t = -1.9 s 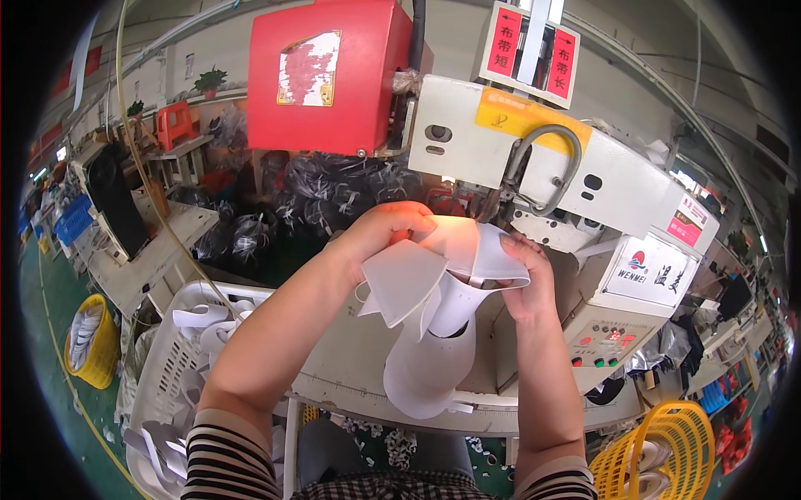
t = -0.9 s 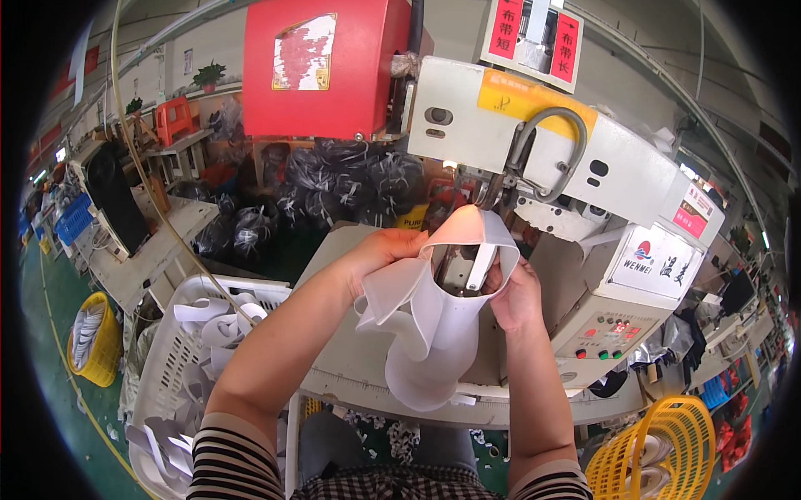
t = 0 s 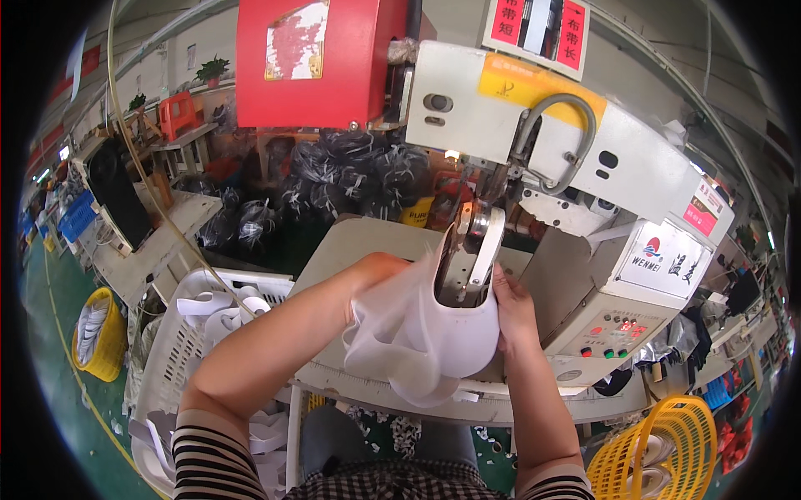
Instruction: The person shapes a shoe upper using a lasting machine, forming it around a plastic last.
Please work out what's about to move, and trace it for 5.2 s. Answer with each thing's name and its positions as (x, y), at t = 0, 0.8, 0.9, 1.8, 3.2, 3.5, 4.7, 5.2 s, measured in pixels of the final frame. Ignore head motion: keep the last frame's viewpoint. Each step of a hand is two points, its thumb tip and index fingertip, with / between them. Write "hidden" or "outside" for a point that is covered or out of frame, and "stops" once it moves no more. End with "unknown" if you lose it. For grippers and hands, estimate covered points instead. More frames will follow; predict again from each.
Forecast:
white shoe upper: (463, 325) (428, 333) stops
white shoe upper: (388, 331) (368, 402) (350, 404) (366, 413) (412, 418) (461, 341) (458, 301) (455, 298)
white shoe upper: (365, 359) (344, 463) hidden hidden (370, 445) (353, 400) (381, 307) (387, 300)
left hand: (425, 256)/(431, 276) (333, 379)/(336, 370) (319, 386)/(311, 367) (361, 394)/(355, 398) (423, 415)/(425, 400) (419, 359)/(419, 339) (434, 208)/(434, 235) (434, 202)/(442, 224)
right hand: (500, 264)/(483, 272) (393, 421)/(396, 373) (387, 419)/(383, 374) (397, 386)/(404, 358) (518, 381)/(458, 348) (504, 359)/(494, 331) (520, 242)/(507, 258) (522, 236)/(510, 247)

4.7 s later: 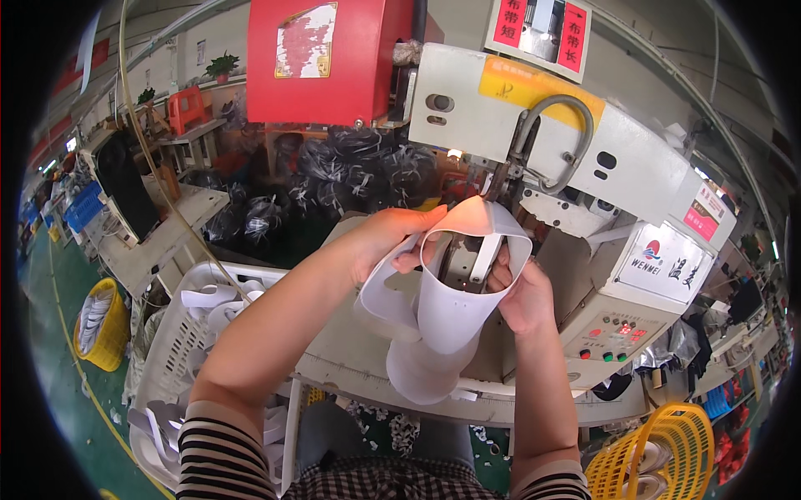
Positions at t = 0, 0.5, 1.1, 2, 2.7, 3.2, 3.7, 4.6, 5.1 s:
white shoe upper: (458, 300) (456, 297) (449, 310) (420, 372) stops
white shoe upper: (383, 304) (388, 298) (372, 307) (352, 335) (442, 347) (456, 322) (457, 287) (453, 293) (453, 300)
left hand: (438, 208)/(437, 235) (437, 203)/(445, 224) (428, 219)/(432, 245) (306, 232)/(323, 258) (443, 366)/(432, 302) (451, 293)/(449, 299) (449, 209)/(444, 213) (443, 199)/(454, 212) (446, 205)/(445, 222)
right hand: (522, 245)/(508, 260) (523, 238)/(512, 249) (515, 247)/(489, 253) (367, 386)/(373, 355) (437, 348)/(434, 310) (485, 308)/(481, 298) (519, 227)/(512, 227) (517, 229)/(501, 231) (513, 229)/(502, 223)

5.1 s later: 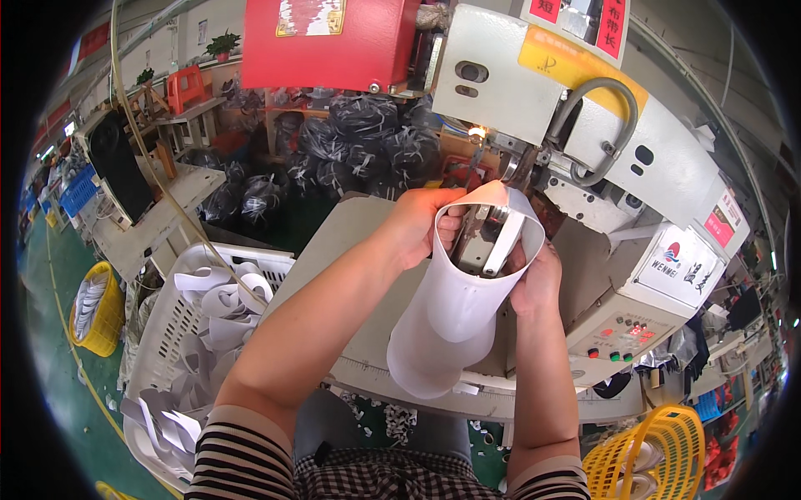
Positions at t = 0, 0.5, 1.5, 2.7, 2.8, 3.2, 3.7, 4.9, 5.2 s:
white shoe upper: (466, 294) (460, 302) (426, 329) stops
white shoe upper: hidden hidden hidden (403, 387) (406, 396) (382, 388) (309, 349) (368, 405) (475, 289)
white shoe upper: hidden hidden hidden (425, 439) (428, 434) (371, 432) (342, 405) (272, 470) (335, 351)
white shoe upper: hidden hidden hidden (322, 449) (336, 428) (259, 404) (172, 414) hidden hidden
left hand: (458, 189)/(457, 207) (445, 195)/(453, 219) (291, 404)/(272, 387) (318, 381)/(367, 368) (289, 367)/(361, 370) (269, 480)/(227, 353) (128, 414)/(141, 421) (355, 403)/(372, 385) (439, 229)/(423, 234)
right hand: (527, 218)/(516, 211) (527, 226)/(507, 230) (471, 392)/(473, 384) (465, 365)/(452, 347) (476, 366)/(465, 352) (420, 362)/(415, 345) (376, 311)/(373, 295) (405, 395)/(385, 360) (531, 256)/(531, 251)

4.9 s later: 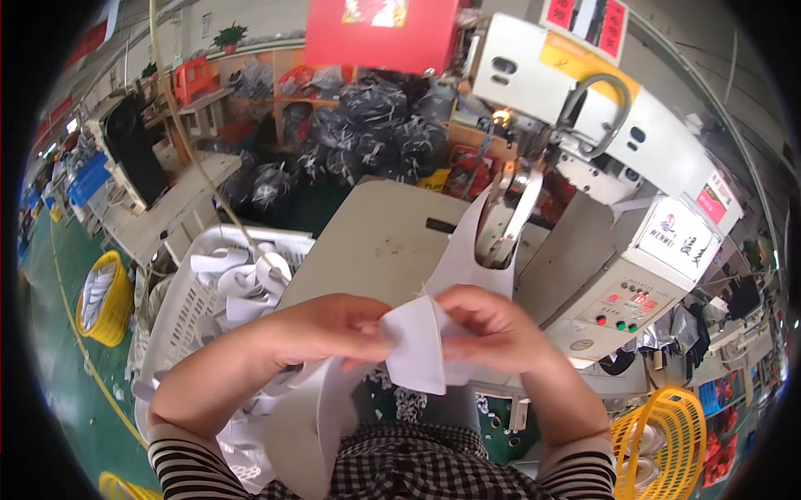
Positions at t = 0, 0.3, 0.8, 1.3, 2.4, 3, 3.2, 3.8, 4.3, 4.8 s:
white shoe upper: (419, 344) (517, 231) (518, 203) (504, 237) (494, 256) (474, 307) stops
white shoe upper: (307, 431) (379, 305) (403, 259) (385, 273) (400, 296) (379, 345) (393, 363) (484, 315) (503, 251) (503, 220)
white shoe upper: hidden (354, 253) (374, 219) hidden (372, 270) (341, 312) (366, 321) (400, 380) (378, 272) (403, 240)
left hand: (397, 352)/(405, 343) (472, 195)/(455, 201) (487, 158)/(464, 167) (476, 176)/(462, 211) (468, 183)/(463, 212) (426, 212)/(427, 246) (450, 214)/(450, 253) (479, 315)/(482, 292) (496, 220)/(477, 226) (499, 162)/(490, 166)
right hand: (441, 347)/(423, 314) (549, 223)/(548, 220) (554, 195)/(551, 188) (556, 205)/(541, 211) (546, 207)/(522, 212) (539, 253)/(556, 233) (426, 318)/(442, 280) (490, 335)/(534, 310) (543, 256)/(535, 252) (555, 185)/(548, 184)

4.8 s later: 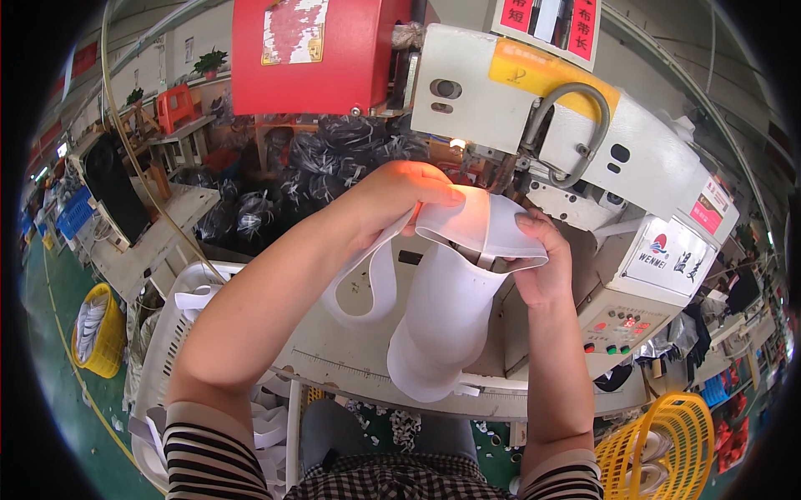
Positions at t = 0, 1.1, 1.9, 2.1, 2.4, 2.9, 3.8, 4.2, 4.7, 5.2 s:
white shoe upper: (466, 262) (460, 285) (455, 300) (459, 305) (426, 373) stops
white shoe upper: (363, 287) (378, 297) (373, 312) (371, 338) (338, 360) (446, 324) (462, 271) (459, 279) (454, 291) (460, 302)
left hand: (461, 197)/(453, 199) (449, 188)/(444, 211) (434, 186)/(436, 209) (431, 243)/(421, 260) (351, 247)/(349, 276) (433, 264)/(443, 290) (461, 188)/(464, 192) (451, 183)/(468, 197) (440, 187)/(459, 203) (454, 195)/(460, 215)
right hand: (527, 212)/(521, 211) (525, 212)/(509, 208) (507, 223)/(490, 228) (498, 243)/(490, 249) (459, 360)/(477, 337) (494, 322)/(490, 303) (526, 207)/(509, 199) (521, 214)/(508, 212) (520, 219)/(508, 229) (513, 218)/(488, 225)

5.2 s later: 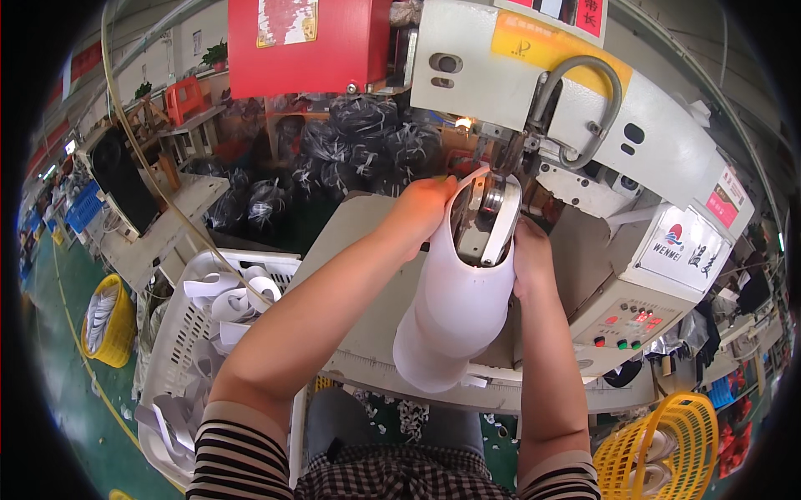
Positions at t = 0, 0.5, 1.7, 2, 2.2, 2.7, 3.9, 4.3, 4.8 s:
white shoe upper: (466, 290) (465, 297) (411, 303) (448, 312) (452, 315) (442, 341) (448, 339) (452, 346) (439, 343)
left hand: (459, 179)/(466, 200) (446, 202)/(440, 212) (410, 225)/(419, 225) (418, 178)/(444, 181) (435, 182)/(471, 188) (414, 225)/(443, 201) (429, 341)/(410, 293) (429, 348)/(399, 292) (430, 323)/(412, 317)
right hand: (520, 204)/(496, 211) (516, 226)/(501, 228) (612, 355)/(589, 363) (611, 357)/(586, 378) (535, 362)/(519, 374) (469, 331)/(484, 297) (477, 342)/(501, 295) (486, 346)/(522, 294) (468, 345)/(474, 331)

